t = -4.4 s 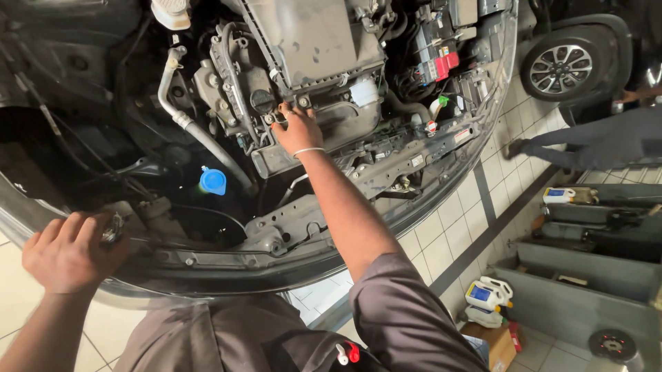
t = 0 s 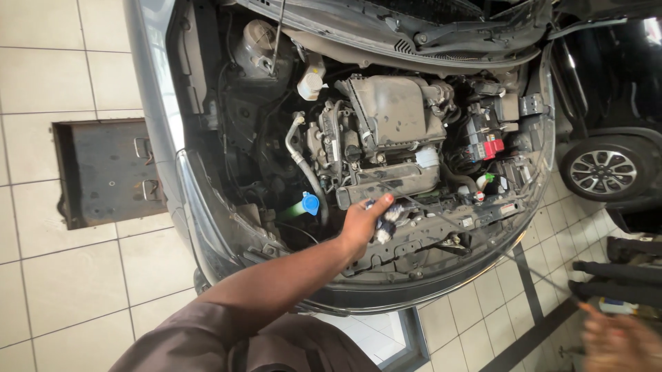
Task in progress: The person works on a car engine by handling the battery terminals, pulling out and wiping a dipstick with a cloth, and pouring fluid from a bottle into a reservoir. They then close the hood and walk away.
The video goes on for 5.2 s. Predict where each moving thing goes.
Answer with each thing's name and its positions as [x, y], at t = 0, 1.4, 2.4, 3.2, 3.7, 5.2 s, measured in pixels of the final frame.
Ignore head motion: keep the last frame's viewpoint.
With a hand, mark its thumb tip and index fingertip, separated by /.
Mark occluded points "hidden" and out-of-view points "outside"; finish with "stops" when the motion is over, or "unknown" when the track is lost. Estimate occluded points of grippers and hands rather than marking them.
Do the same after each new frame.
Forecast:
oil dipstick with orange handle: [502, 253] [252, 188] [137, 279] [213, 234] [407, 299] [454, 226]
blue and white cloth: [386, 219] [229, 205] outside [172, 216] [20, 183] [219, 266]
left hand: [389, 196]/[395, 205] [198, 210]/[224, 177] outside [160, 209]/[178, 199] [19, 170]/[27, 172] [225, 264]/[229, 257]
right hand: [647, 329]/[644, 318] [367, 251]/[371, 241] [309, 280]/[300, 276] [284, 267]/[279, 259] [422, 307]/[421, 300] [451, 218]/[442, 213]

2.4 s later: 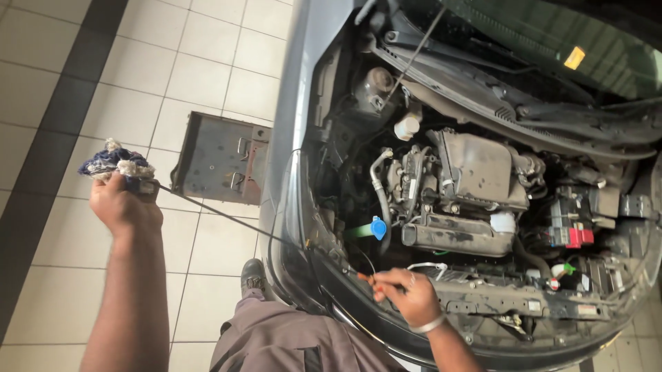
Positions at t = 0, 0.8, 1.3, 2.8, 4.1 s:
oil dipstick with orange handle: [261, 231] [324, 217] [461, 348] [525, 296] [439, 208]
blue and white cloth: [119, 167] [302, 192] [225, 140] [302, 252] [238, 226]
left hand: [123, 169]/[115, 154] [297, 184]/[309, 182] [227, 131]/[231, 134] [307, 251]/[310, 248] [241, 225]/[243, 221]
right hand: [382, 285]/[375, 280] [368, 264]/[366, 255] [477, 361]/[477, 353] [523, 286]/[514, 279] [419, 213]/[452, 203]

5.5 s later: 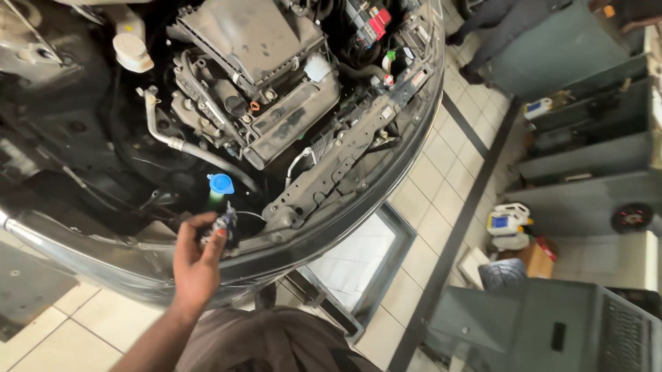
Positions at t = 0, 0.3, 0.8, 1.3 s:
blue and white cloth: [219, 229] [317, 261] [341, 277] [344, 270]
left hand: [218, 233]/[212, 219] [294, 263]/[303, 254] [387, 319]/[381, 276] [311, 248]/[337, 252]

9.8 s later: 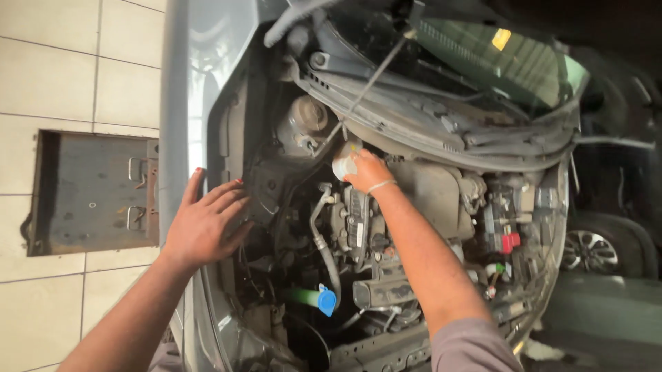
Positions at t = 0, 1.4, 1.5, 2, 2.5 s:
right hand: [344, 179]/[349, 156] [350, 178]/[351, 153] [352, 180]/[349, 156] [347, 181]/[353, 161] [340, 178]/[357, 167]

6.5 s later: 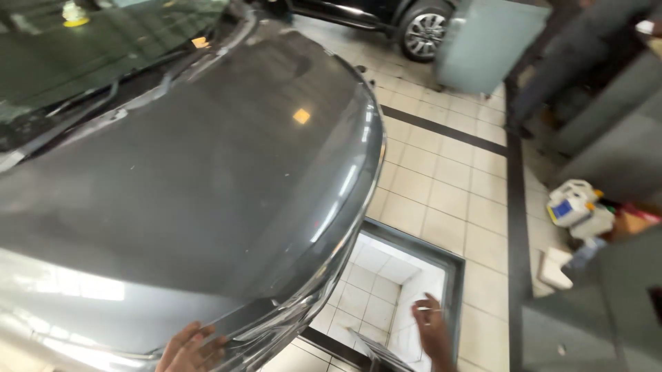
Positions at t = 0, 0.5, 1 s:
right hand: [413, 307]/[423, 293] [251, 335]/[244, 335] outside

